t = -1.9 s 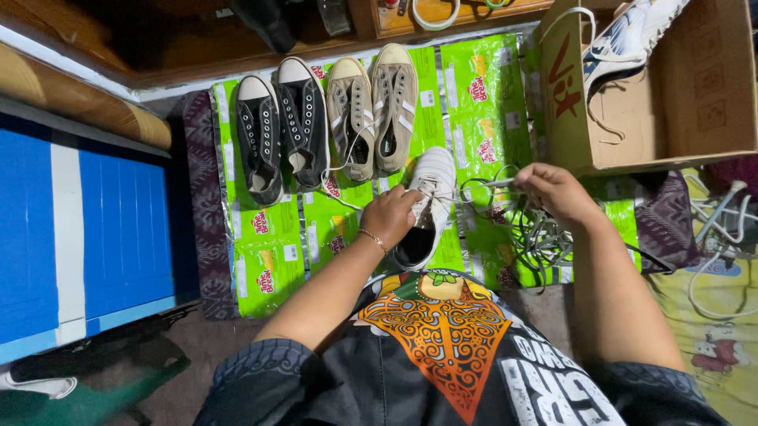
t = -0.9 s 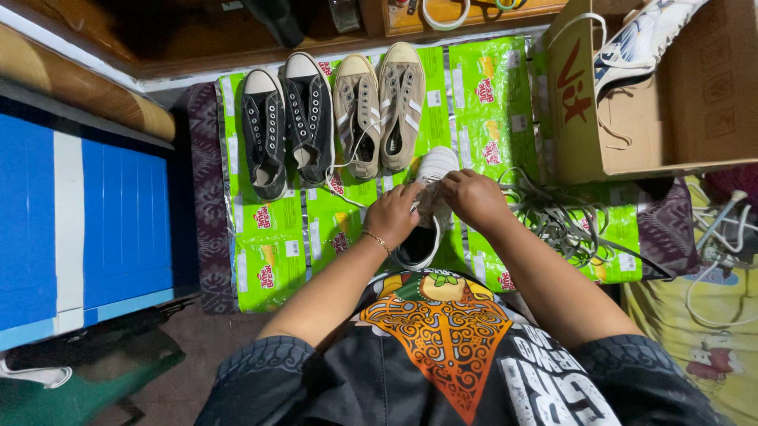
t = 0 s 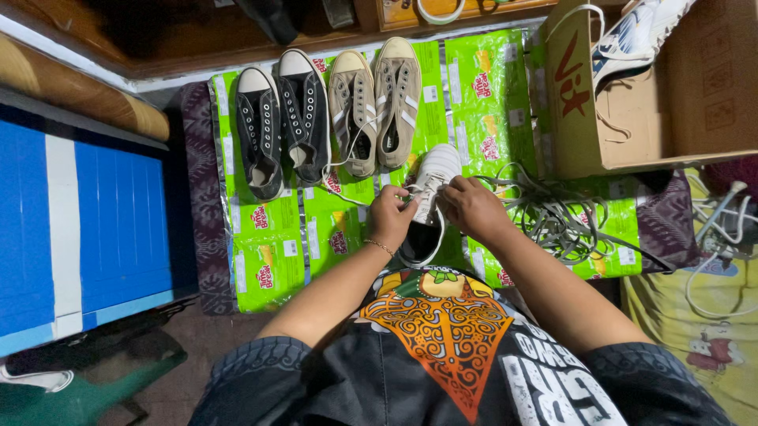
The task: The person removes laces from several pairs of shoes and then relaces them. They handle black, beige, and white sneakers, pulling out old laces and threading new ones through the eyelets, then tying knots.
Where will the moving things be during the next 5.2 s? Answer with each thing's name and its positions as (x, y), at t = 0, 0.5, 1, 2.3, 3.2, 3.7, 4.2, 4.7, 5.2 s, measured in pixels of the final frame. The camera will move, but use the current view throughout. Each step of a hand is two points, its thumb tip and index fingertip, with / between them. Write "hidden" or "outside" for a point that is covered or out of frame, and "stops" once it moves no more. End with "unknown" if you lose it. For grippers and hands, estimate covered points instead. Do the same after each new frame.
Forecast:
white shoelace: (426, 192) (428, 191) (438, 190) (434, 185) (432, 188) (419, 186) (414, 184) (410, 179) (400, 176)
left hand: (418, 201)/(403, 197) (416, 201)/(413, 197) (417, 204)/(417, 193) (433, 188)/(432, 186) (425, 193)/(419, 184) (399, 173)/(403, 178) (391, 166)/(393, 177) (373, 163)/(380, 166) (336, 153)/(345, 157)
right hand: (441, 205)/(440, 192) (449, 207)/(450, 196) (477, 183)/(478, 185) (442, 192)/(442, 187) (426, 215)/(450, 213) (441, 206)/(452, 206) stops

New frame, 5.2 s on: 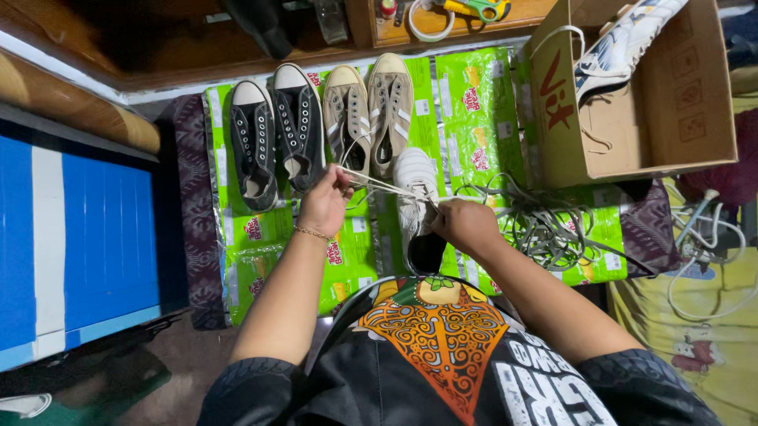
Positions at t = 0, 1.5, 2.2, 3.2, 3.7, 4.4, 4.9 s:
white shoelace: (392, 189) (382, 197) (396, 194) (424, 198) (415, 199) stops
left hand: (329, 167)/(338, 171) (311, 191)/(308, 200) (366, 193)/(360, 192) (417, 203)/(417, 192) (409, 199)/(404, 196) (403, 210)/(402, 208) (393, 202)/(393, 202)
right hand: (436, 219)/(445, 219) (446, 218)/(455, 221) (426, 228)/(442, 220) (433, 200)/(440, 198) (425, 223)/(439, 216) (427, 220)/(440, 212) (429, 220)/(434, 202)

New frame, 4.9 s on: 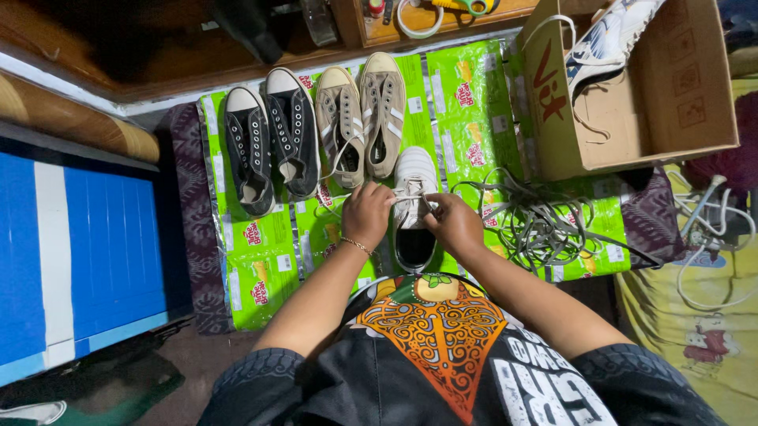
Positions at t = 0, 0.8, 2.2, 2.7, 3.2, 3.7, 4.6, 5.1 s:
white shoelace: (406, 198) (405, 199) (423, 197) (428, 194) (441, 190) (415, 191) (412, 193) (426, 192)
left hand: (389, 200)/(388, 200) (417, 225)/(397, 190) (391, 217)/(397, 193) (395, 219)/(400, 193) (396, 216)/(402, 192) (396, 218)/(399, 193) (393, 219)/(398, 194) (400, 222)/(405, 196)
right hand: (426, 217)/(430, 199) (416, 214)/(418, 200) (467, 185)/(462, 197) (497, 168)/(494, 178) (543, 154)/(537, 159) (423, 201)/(424, 191) (431, 191)/(427, 191) (487, 171)/(479, 183)

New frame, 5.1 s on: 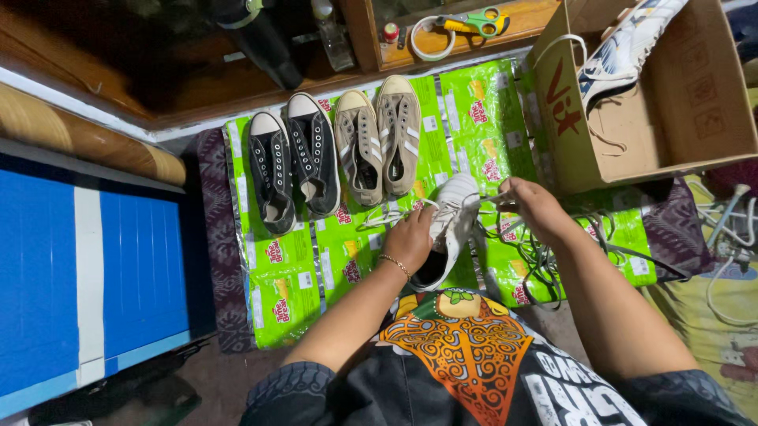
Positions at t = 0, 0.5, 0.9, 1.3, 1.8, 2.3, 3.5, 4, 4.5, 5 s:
white shoelace: (451, 205) (439, 203) (431, 205) (428, 204) (447, 208) (441, 199) (442, 207) (436, 209) (462, 205) (474, 200)
right hand: (512, 184)/(504, 196) (456, 213)/(458, 204) (436, 221)/(440, 212) (437, 223)/(441, 215) (470, 216)/(471, 213) (464, 209)/(456, 197) (461, 204)/(461, 205) (458, 222)/(458, 208) (503, 189)/(494, 201) (537, 177)/(530, 189)

